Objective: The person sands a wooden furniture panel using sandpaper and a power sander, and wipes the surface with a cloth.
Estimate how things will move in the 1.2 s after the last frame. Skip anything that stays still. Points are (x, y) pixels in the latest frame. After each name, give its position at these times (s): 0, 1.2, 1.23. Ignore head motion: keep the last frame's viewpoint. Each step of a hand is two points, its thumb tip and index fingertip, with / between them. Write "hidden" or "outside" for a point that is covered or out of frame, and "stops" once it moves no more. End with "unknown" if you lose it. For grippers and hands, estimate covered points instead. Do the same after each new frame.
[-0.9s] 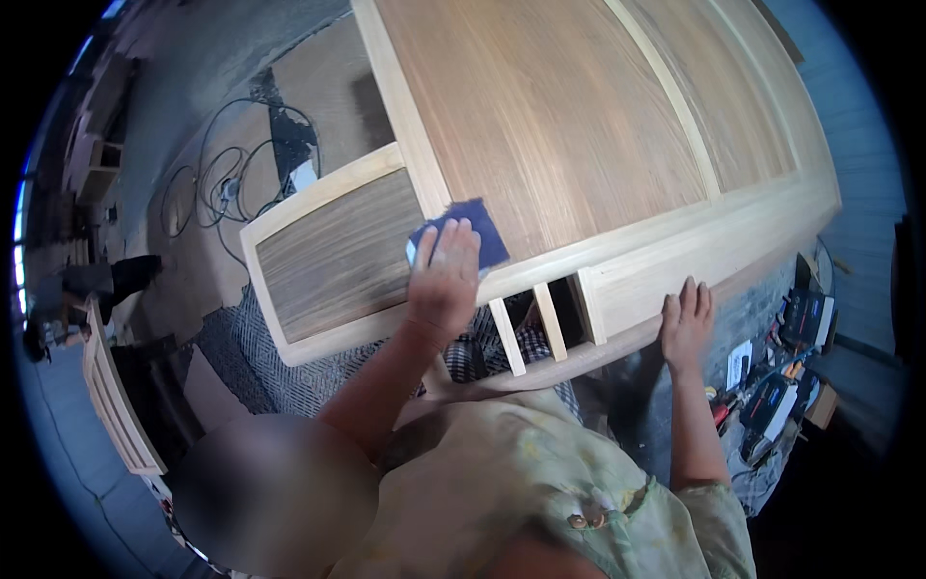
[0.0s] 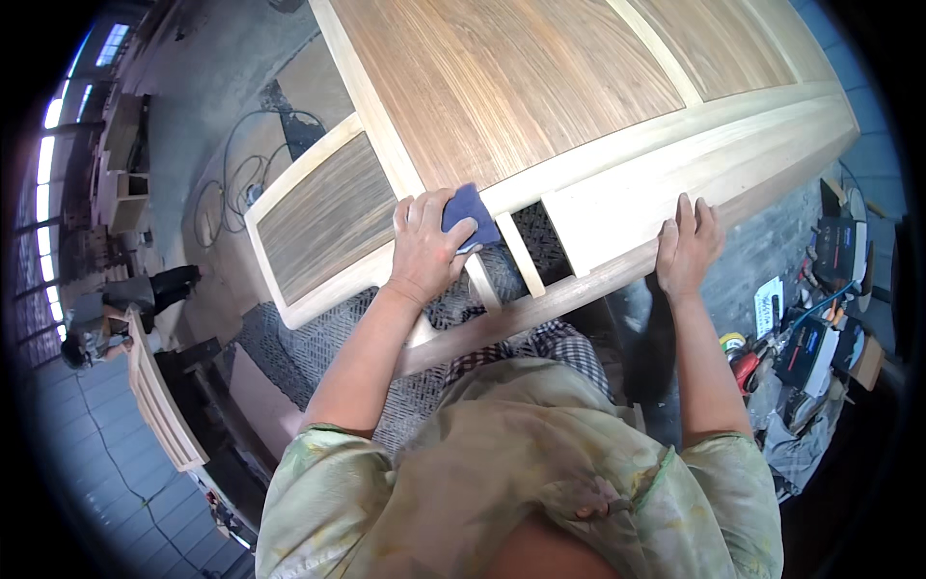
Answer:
purple sandpaper sheet: (466, 219) (493, 202) (495, 200)
left hand: (471, 246)/(469, 229) (503, 210)/(506, 201) (509, 207)/(511, 197)

